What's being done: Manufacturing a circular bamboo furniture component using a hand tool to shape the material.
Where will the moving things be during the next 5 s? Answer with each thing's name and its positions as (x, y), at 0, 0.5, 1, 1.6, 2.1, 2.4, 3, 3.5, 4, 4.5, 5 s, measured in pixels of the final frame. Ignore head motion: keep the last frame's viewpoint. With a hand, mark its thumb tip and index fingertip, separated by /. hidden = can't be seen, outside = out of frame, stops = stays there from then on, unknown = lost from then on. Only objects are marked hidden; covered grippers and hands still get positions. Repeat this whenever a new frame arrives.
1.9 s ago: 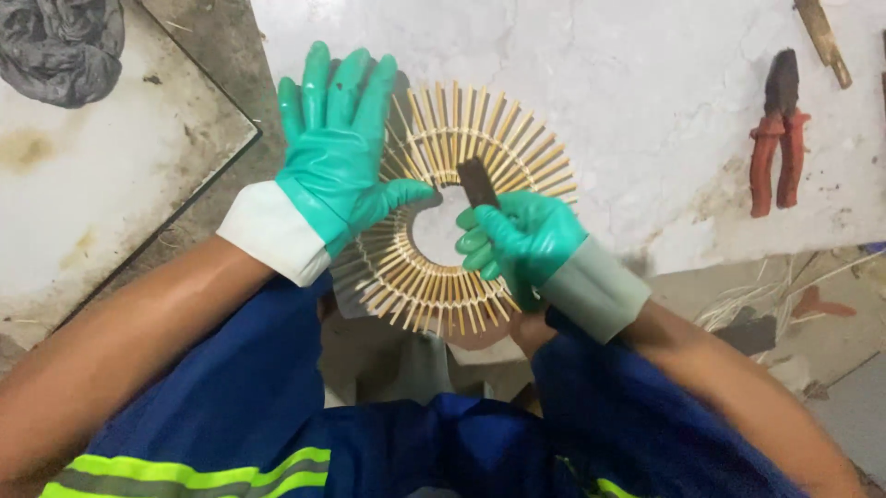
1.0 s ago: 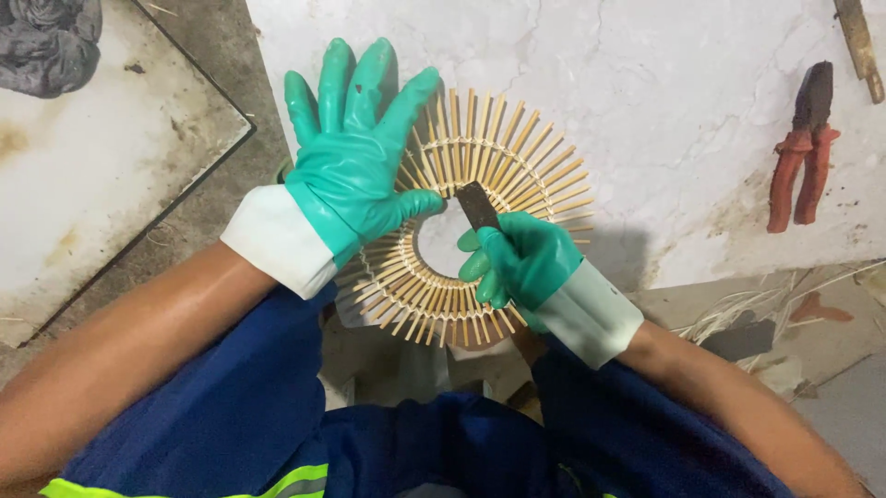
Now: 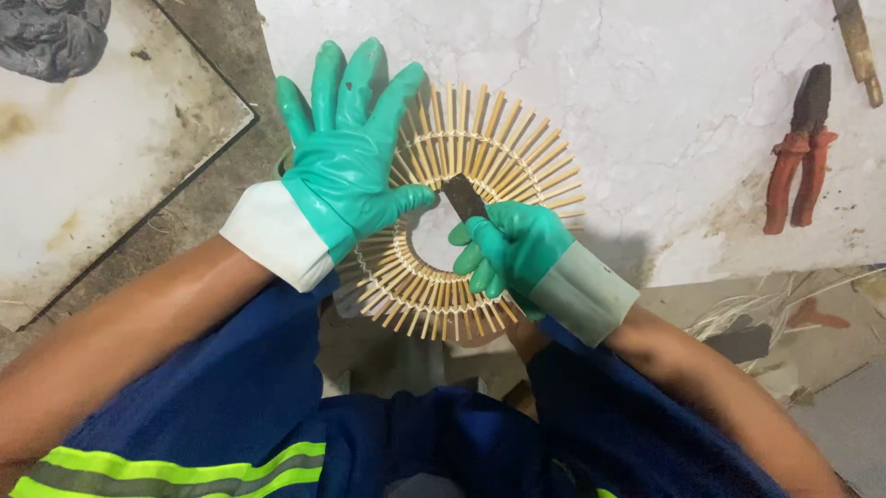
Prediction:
left hand: (429, 209)/(411, 75) (430, 212)/(407, 74) (427, 219)/(406, 78) (430, 215)/(428, 81) (428, 216)/(406, 72) (431, 215)/(402, 64) (431, 209)/(407, 57) (428, 220)/(393, 62) (433, 210)/(424, 69) (428, 219)/(409, 78) (433, 211)/(433, 72)

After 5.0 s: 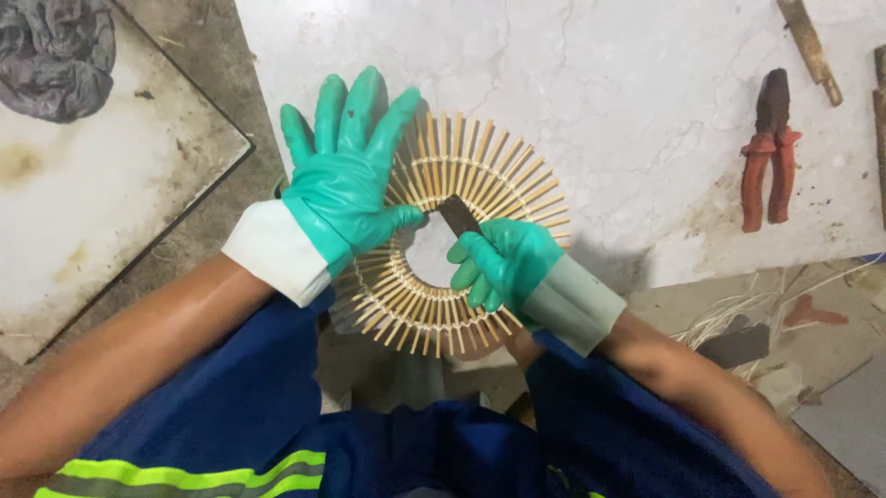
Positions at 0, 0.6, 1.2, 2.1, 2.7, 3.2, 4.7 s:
left hand: (421, 225)/(411, 95) (419, 231)/(402, 97) (420, 225)/(407, 98) (422, 225)/(394, 92) (423, 227)/(400, 91) (421, 235)/(388, 95) (425, 230)/(396, 93)

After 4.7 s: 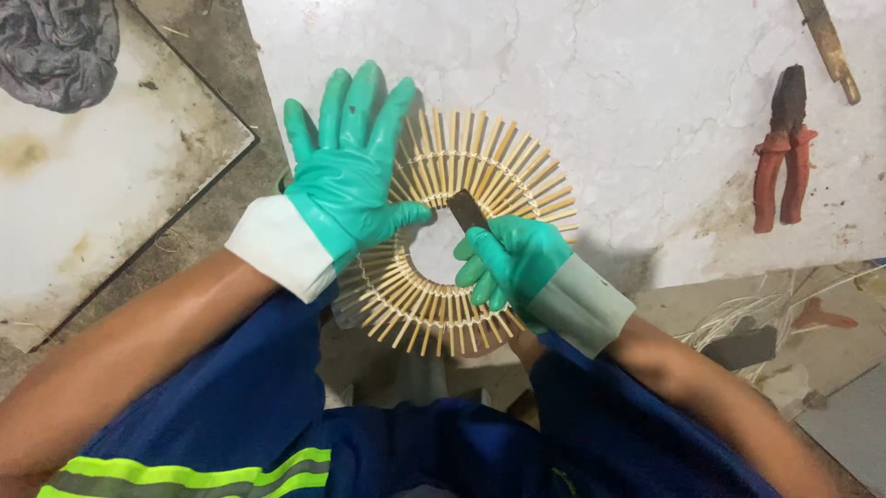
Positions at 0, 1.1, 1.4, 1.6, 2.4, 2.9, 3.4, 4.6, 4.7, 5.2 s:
left hand: (429, 226)/(402, 85) (427, 229)/(404, 94) (428, 227)/(417, 95) (427, 227)/(419, 95) (427, 224)/(421, 97) (428, 231)/(401, 85) (425, 224)/(415, 92) (448, 207)/(455, 102) (449, 206)/(459, 101) (435, 204)/(418, 82)

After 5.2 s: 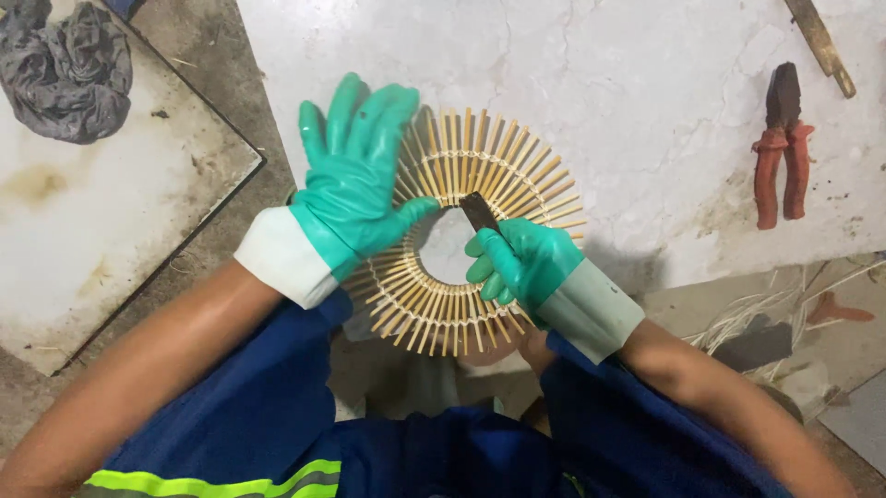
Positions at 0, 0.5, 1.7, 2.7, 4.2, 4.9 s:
left hand: (436, 214)/(414, 98) (423, 230)/(406, 108) (420, 233)/(406, 121) (429, 239)/(395, 111) (432, 237)/(430, 115) (427, 239)/(402, 113)

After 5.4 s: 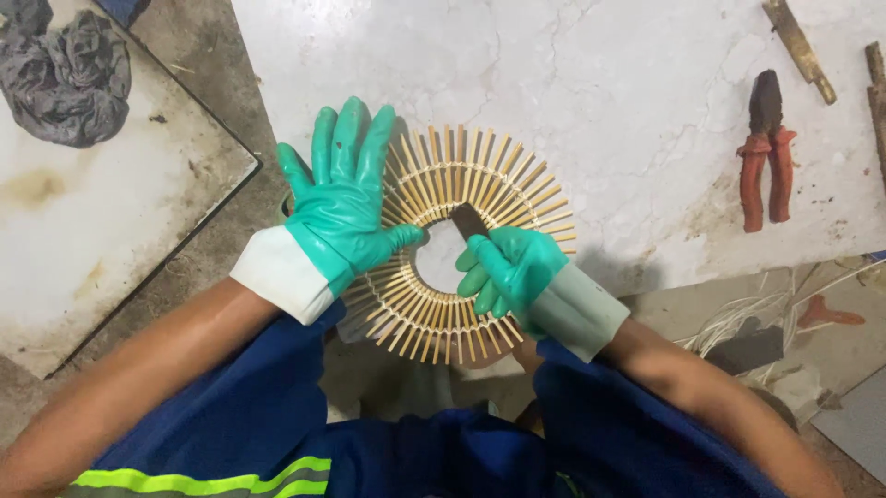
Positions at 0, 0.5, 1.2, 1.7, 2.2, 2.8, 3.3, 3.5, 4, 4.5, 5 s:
left hand: (421, 242)/(385, 112) (420, 241)/(372, 110) (421, 238)/(381, 108) (426, 239)/(384, 107) (426, 237)/(402, 112) (422, 247)/(387, 113) (424, 242)/(406, 120) (425, 242)/(410, 120) (422, 252)/(395, 124) (424, 248)/(405, 132) (424, 247)/(392, 120)

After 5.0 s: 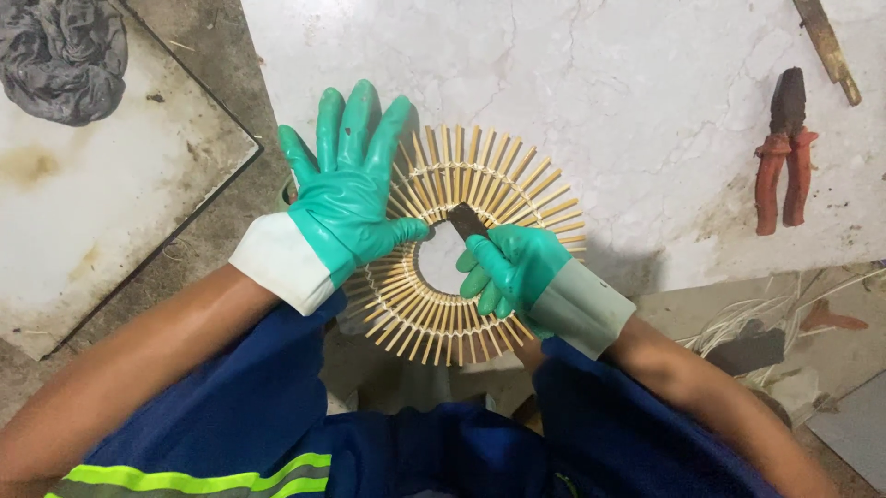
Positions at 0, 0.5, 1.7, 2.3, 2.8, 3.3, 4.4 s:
left hand: (428, 240)/(399, 107) (428, 241)/(402, 108) (425, 246)/(400, 128) (425, 243)/(414, 125) (424, 246)/(410, 123) (433, 244)/(415, 117) (426, 248)/(417, 125)

